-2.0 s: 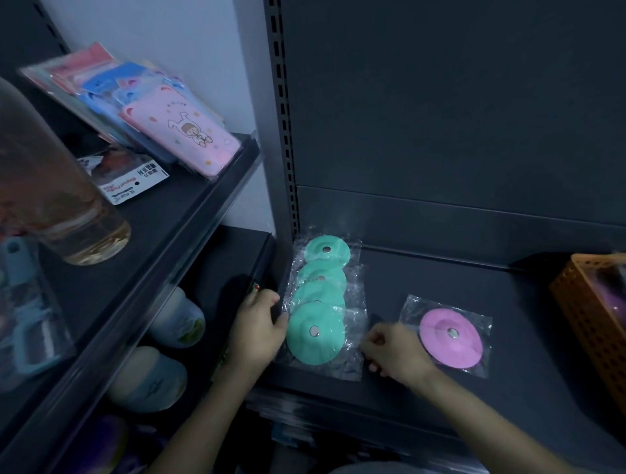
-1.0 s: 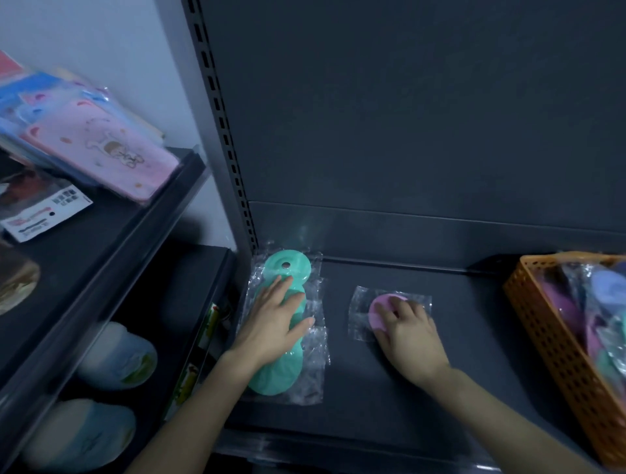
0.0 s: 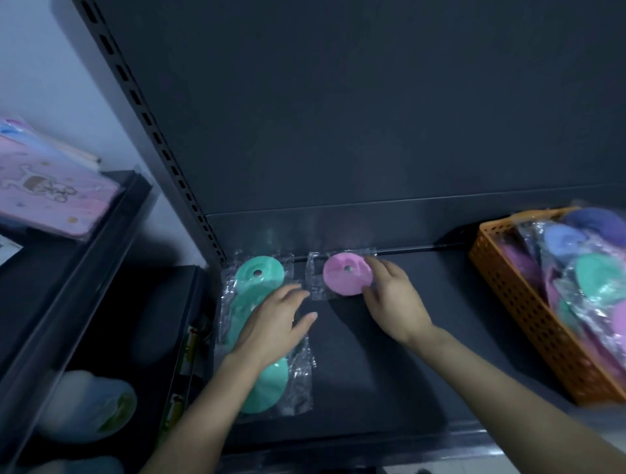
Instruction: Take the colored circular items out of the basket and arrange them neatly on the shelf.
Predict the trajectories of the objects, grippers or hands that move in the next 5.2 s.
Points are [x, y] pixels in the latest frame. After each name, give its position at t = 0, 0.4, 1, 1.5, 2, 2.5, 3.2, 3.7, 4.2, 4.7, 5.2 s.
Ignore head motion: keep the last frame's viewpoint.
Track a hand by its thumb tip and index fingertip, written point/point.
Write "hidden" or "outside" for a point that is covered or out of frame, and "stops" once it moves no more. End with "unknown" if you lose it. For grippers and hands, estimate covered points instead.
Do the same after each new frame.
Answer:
green disc in clear wrapper: [601, 277] [601, 277] [601, 277] [610, 285] [598, 243] [552, 246] [548, 254] [459, 258] [398, 344] [393, 331] [406, 318]
pink disc in clear wrapper: [619, 323] [619, 323] [604, 328] outside outside outside outside [562, 264] [440, 313] [432, 335] [453, 337]
green disc in clear wrapper: hidden outside outside outside outside hidden hidden [566, 282] [437, 343] [419, 361] [415, 365]
left hand: [314, 310]/[307, 288] [408, 298]/[407, 281] [594, 293]/[587, 259] [625, 283]/[583, 255] [588, 256]/[598, 249] [547, 257]/[545, 256] [546, 266]/[541, 265] [447, 272]/[445, 264] [389, 334]/[381, 320] [401, 345]/[360, 300] [401, 325]/[391, 323]
right hand: [370, 287]/[366, 259] [494, 305]/[488, 286] [622, 334]/outside outside outside outside outside [614, 250]/[581, 249] [456, 296]/[436, 301] [442, 305]/[446, 316] [455, 305]/[464, 320]

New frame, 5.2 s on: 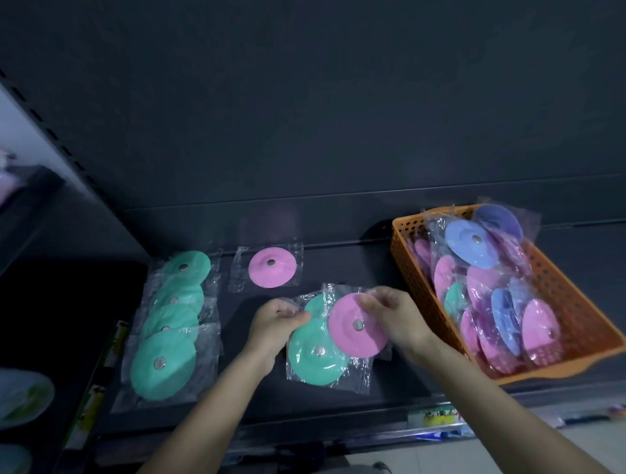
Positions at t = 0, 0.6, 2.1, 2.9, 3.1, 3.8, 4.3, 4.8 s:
green disc in clear wrapper: [319, 309] [329, 287] [349, 254] stops
pink disc in clear wrapper: [358, 325] [377, 299] [381, 309] [271, 298] stops
green disc in clear wrapper: [318, 352] [330, 333] [350, 281] stops
left hand: [309, 315]/[301, 313] [312, 307]/[307, 293] [356, 281]/[352, 254] [237, 288]/[239, 276] [237, 287]/[239, 271] [220, 306]/[215, 286] [350, 284]/[351, 263] [487, 288]/[493, 266]
right hand: [356, 295]/[361, 309] [383, 272]/[381, 283] [383, 281]/[385, 292] [304, 287]/[293, 277] [302, 291]/[294, 287] [280, 308]/[280, 282] [408, 294]/[407, 272] [512, 315]/[548, 280]

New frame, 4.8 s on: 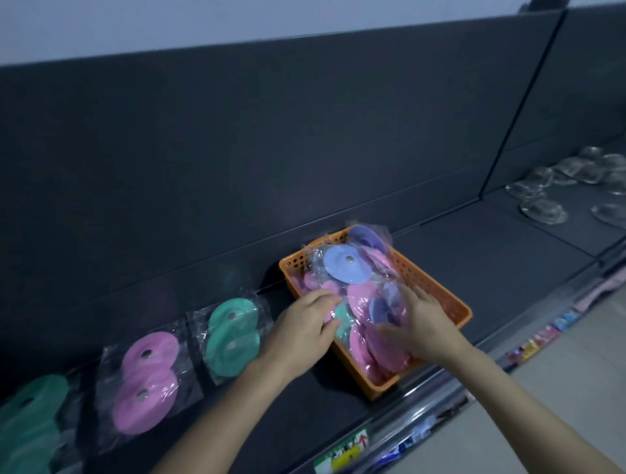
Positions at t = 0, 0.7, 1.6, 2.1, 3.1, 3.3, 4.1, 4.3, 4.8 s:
green disc in clear wrapper: [342, 321] [342, 321] [346, 320] [363, 318] [334, 259] [324, 271] [223, 350] [185, 389] outside
blue disc in clear wrapper: [393, 301] [406, 291] [404, 294] [406, 293] [407, 273] [399, 263] [303, 313] [271, 340] [193, 395]
blue disc in clear wrapper: [379, 311] [398, 295] [399, 299] [402, 296] [394, 275] [374, 265] [269, 318] [234, 349] [149, 421]
pink disc in clear wrapper: hidden hidden hidden hidden [416, 307] [405, 296] [317, 353] [284, 381] [203, 439]
left hand: [339, 313]/[341, 290] [337, 303]/[340, 281] [343, 308]/[334, 296] [370, 303]/[362, 292] [312, 244]/[311, 265] [300, 266]/[304, 267] [195, 350]/[194, 329] [161, 381]/[170, 374] outside
right hand: [373, 326]/[395, 283] [404, 307]/[406, 299] [406, 304]/[402, 293] [409, 302]/[403, 293] [418, 271]/[412, 267] [413, 261]/[405, 256] [313, 307]/[306, 302] [278, 333]/[269, 326] [194, 388]/[184, 384]

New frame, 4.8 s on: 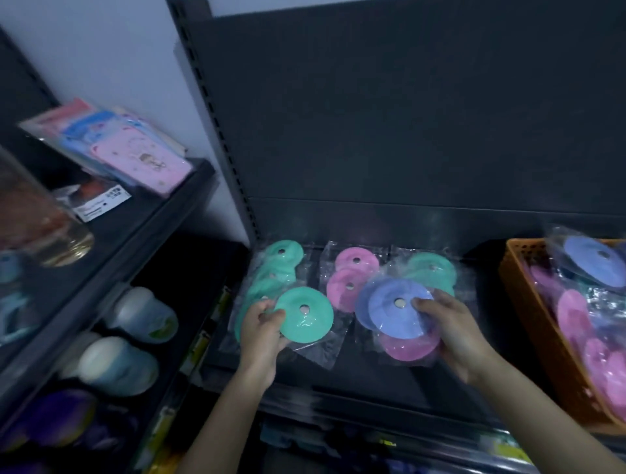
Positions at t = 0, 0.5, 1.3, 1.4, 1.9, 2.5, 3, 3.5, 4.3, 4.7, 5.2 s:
green disc in clear wrapper: [304, 314] [258, 329] [260, 327] [260, 325] [246, 336] stops
blue disc in clear wrapper: [401, 308] [375, 317] [375, 321] [375, 321] [386, 318] [388, 314] [368, 311] [365, 315] [372, 285] [417, 275] [428, 310]
blue disc in clear wrapper: [371, 305] [350, 315] [349, 317] [349, 318] [357, 308] [359, 294] [314, 288] [302, 282] [314, 277] [346, 299] [388, 287]
pink disc in clear wrapper: [408, 343] [385, 350] [385, 356] [385, 357] [397, 357] [443, 346] [415, 319] [414, 342] [416, 358] stops
left hand: [281, 312]/[279, 303] [233, 335]/[221, 326] [275, 345]/[256, 300] [278, 344]/[250, 296] [364, 331]/[352, 288] [358, 303]/[357, 302] [305, 295]/[302, 297] [287, 288]/[281, 290] [304, 287]/[301, 272] [328, 281]/[330, 292] [388, 286]/[392, 287]
right hand: [411, 302]/[404, 295] [379, 310]/[375, 307] [378, 316]/[373, 310] [380, 316]/[374, 310] [395, 315]/[388, 306] [439, 335]/[441, 318] [421, 320]/[405, 308] [375, 342]/[389, 339] [385, 281]/[388, 299] [432, 292]/[417, 273] [447, 325]/[432, 307]

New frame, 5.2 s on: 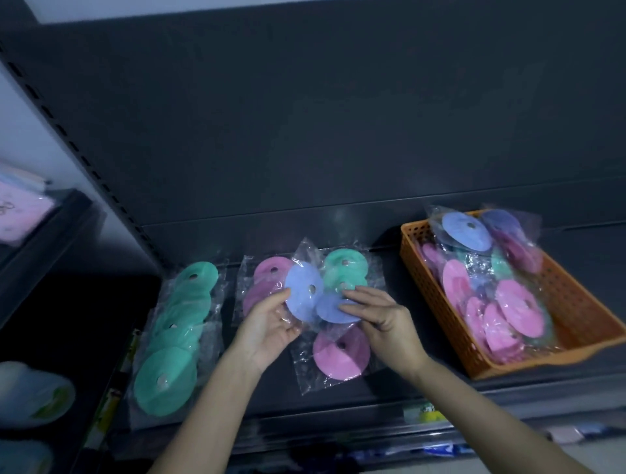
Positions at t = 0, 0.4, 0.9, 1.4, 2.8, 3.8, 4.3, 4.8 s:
blue disc in clear wrapper: [338, 307] [357, 291] [397, 289] [431, 294] [430, 287] stops
blue disc in clear wrapper: [304, 291] [313, 275] [353, 260] [388, 264] [406, 258] stops
pink disc in clear wrapper: [341, 352] [341, 352] [341, 352] [341, 352] [341, 352] [341, 352] [325, 351] [281, 336]
orange plastic basket: [506, 293] [506, 293] [548, 290] [519, 286] stops
left hand: [298, 293]/[304, 293] [328, 297]/[329, 282] [371, 284]/[367, 268] [403, 296]/[403, 274] [371, 285]/[359, 256] [313, 328]/[294, 312] [278, 339]/[274, 331] [237, 315]/[238, 294]
right hand: [359, 317]/[342, 303] [399, 312]/[371, 278] [452, 284]/[459, 267] [448, 286]/[454, 291] [441, 263]/[442, 261] [379, 317]/[366, 303] [344, 329]/[343, 323] [312, 315]/[308, 316]

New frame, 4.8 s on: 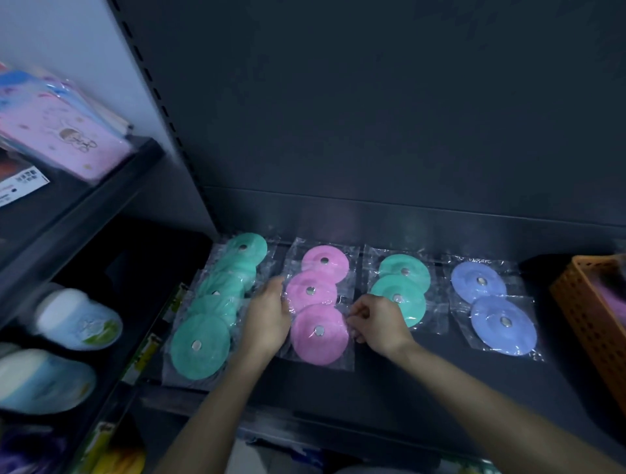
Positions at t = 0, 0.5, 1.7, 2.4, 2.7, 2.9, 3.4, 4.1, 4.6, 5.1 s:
pink disc in clear wrapper: outside outside outside outside outside outside outside [603, 270] [547, 267] [536, 272]
left hand: [280, 300]/[284, 279] [287, 303]/[288, 278] [603, 330]/[606, 312] outside outside outside outside [598, 292]/[593, 282] [568, 295]/[552, 280] [550, 300]/[542, 279]
right hand: [357, 320]/[353, 321] [351, 317]/[352, 320] outside outside outside outside outside outside [584, 368]/[572, 313] outside

